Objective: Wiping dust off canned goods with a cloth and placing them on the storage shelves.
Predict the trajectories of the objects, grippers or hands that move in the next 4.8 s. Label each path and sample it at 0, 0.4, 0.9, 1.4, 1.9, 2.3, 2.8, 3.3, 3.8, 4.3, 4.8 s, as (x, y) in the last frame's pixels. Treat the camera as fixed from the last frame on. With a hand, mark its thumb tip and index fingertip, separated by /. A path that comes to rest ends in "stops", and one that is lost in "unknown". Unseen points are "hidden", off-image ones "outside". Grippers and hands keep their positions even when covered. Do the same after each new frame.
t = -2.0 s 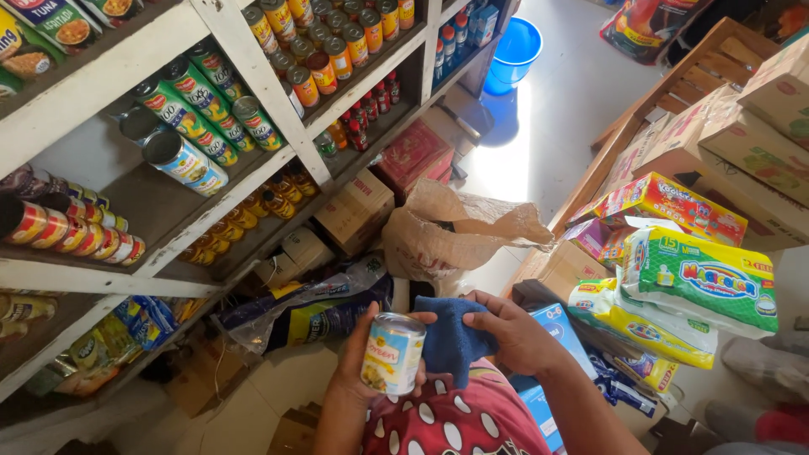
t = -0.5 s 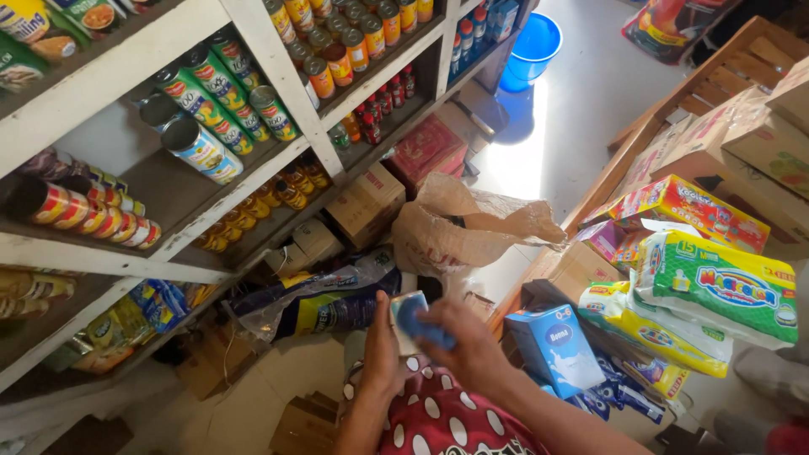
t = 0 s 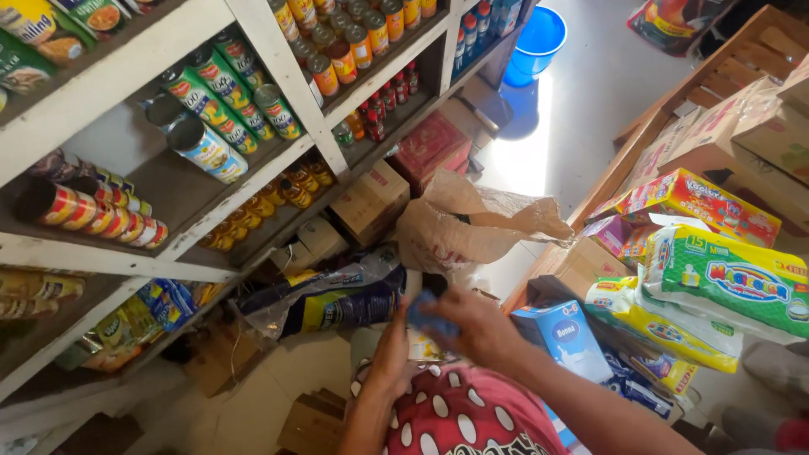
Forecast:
light blue and white milk can: (423, 341) (430, 341) (423, 325) (423, 324) (420, 332) (410, 324) (407, 329) (424, 341) (420, 335) (416, 332) (415, 323)
blue cloth: (431, 320) (442, 309) (427, 321) (430, 353) (445, 320) (434, 325) (440, 317) (445, 313) (441, 307) (436, 312) (442, 309)
left hand: (400, 304)/(431, 312) (409, 306)/(433, 312) (390, 300)/(424, 313) (397, 301)/(425, 312) (402, 302)/(431, 311) (388, 300)/(421, 298) (382, 304)/(420, 305) (398, 307)/(425, 301) (398, 304)/(421, 294) (392, 302)/(416, 293) (385, 300)/(416, 291)
right hand: (431, 332)/(423, 310) (434, 323)/(430, 298) (421, 342)/(415, 313) (427, 368)/(413, 341) (432, 329)/(436, 305) (422, 335)/(425, 307) (425, 328)/(430, 307) (430, 320)/(439, 292) (426, 315)/(435, 297) (428, 320)/(432, 301) (440, 304)/(441, 296)

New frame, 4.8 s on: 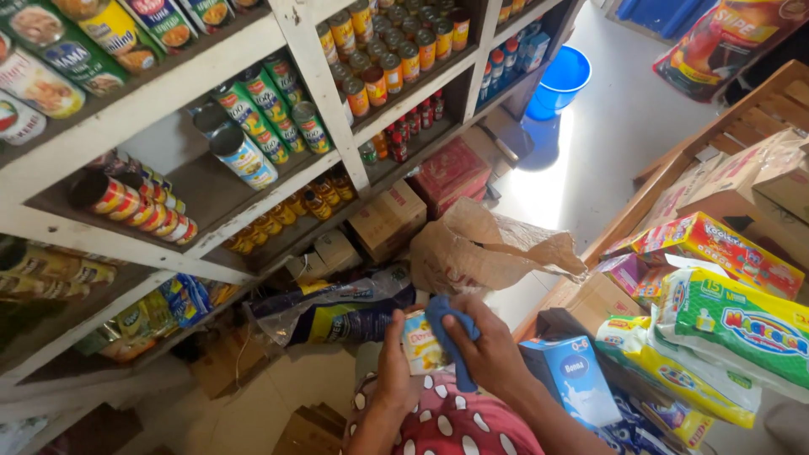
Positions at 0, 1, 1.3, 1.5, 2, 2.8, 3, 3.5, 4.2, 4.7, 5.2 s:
light blue and white milk can: (422, 343) (424, 347) (425, 356) (412, 343) (418, 348) (456, 283) (472, 278) (445, 305) (445, 343) (444, 346) (420, 333)
blue cloth: (450, 330) (456, 345) (452, 340) (448, 356) (447, 361) (498, 306) (515, 309) (458, 323) (463, 312) (464, 316) (448, 334)
left hand: (395, 317)/(425, 311) (403, 322)/(422, 308) (405, 323)/(425, 312) (386, 317)/(426, 316) (395, 318)/(428, 332) (457, 241)/(470, 283) (474, 236)/(480, 272) (423, 285)/(452, 296) (431, 310)/(449, 312) (427, 319)/(444, 322) (402, 318)/(428, 317)
right hand: (449, 325)/(449, 317) (448, 338)/(451, 331) (445, 336)/(451, 305) (439, 357)/(437, 339) (439, 360)/(439, 345) (498, 296)/(497, 274) (518, 300)/(518, 270) (455, 330)/(450, 306) (458, 317)/(455, 289) (456, 323)/(458, 307) (440, 336)/(444, 319)

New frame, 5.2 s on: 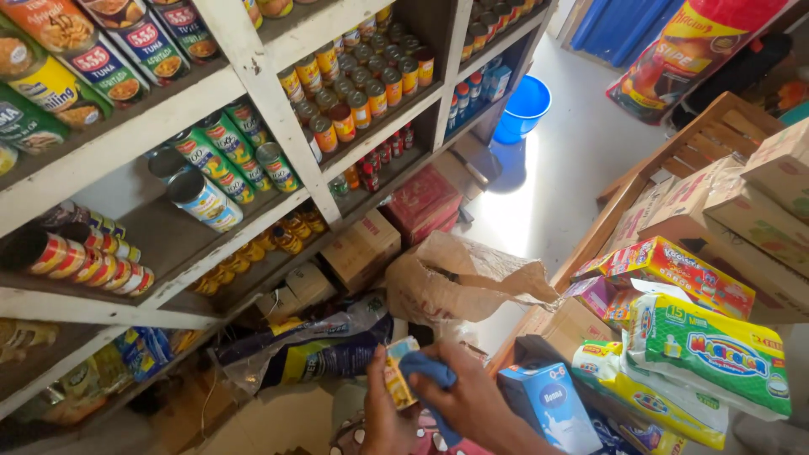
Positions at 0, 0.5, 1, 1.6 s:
light blue and white milk can: (401, 372) (409, 385) (412, 388) (417, 368)
blue cloth: (429, 378) (433, 373) (441, 355) (427, 400)
left hand: (383, 357)/(409, 354) (393, 358)/(417, 361) (391, 363)/(412, 364) (397, 348)/(432, 361)
right hand: (420, 381)/(424, 362) (421, 378)/(429, 360) (428, 360)/(433, 340) (430, 413)/(414, 376)

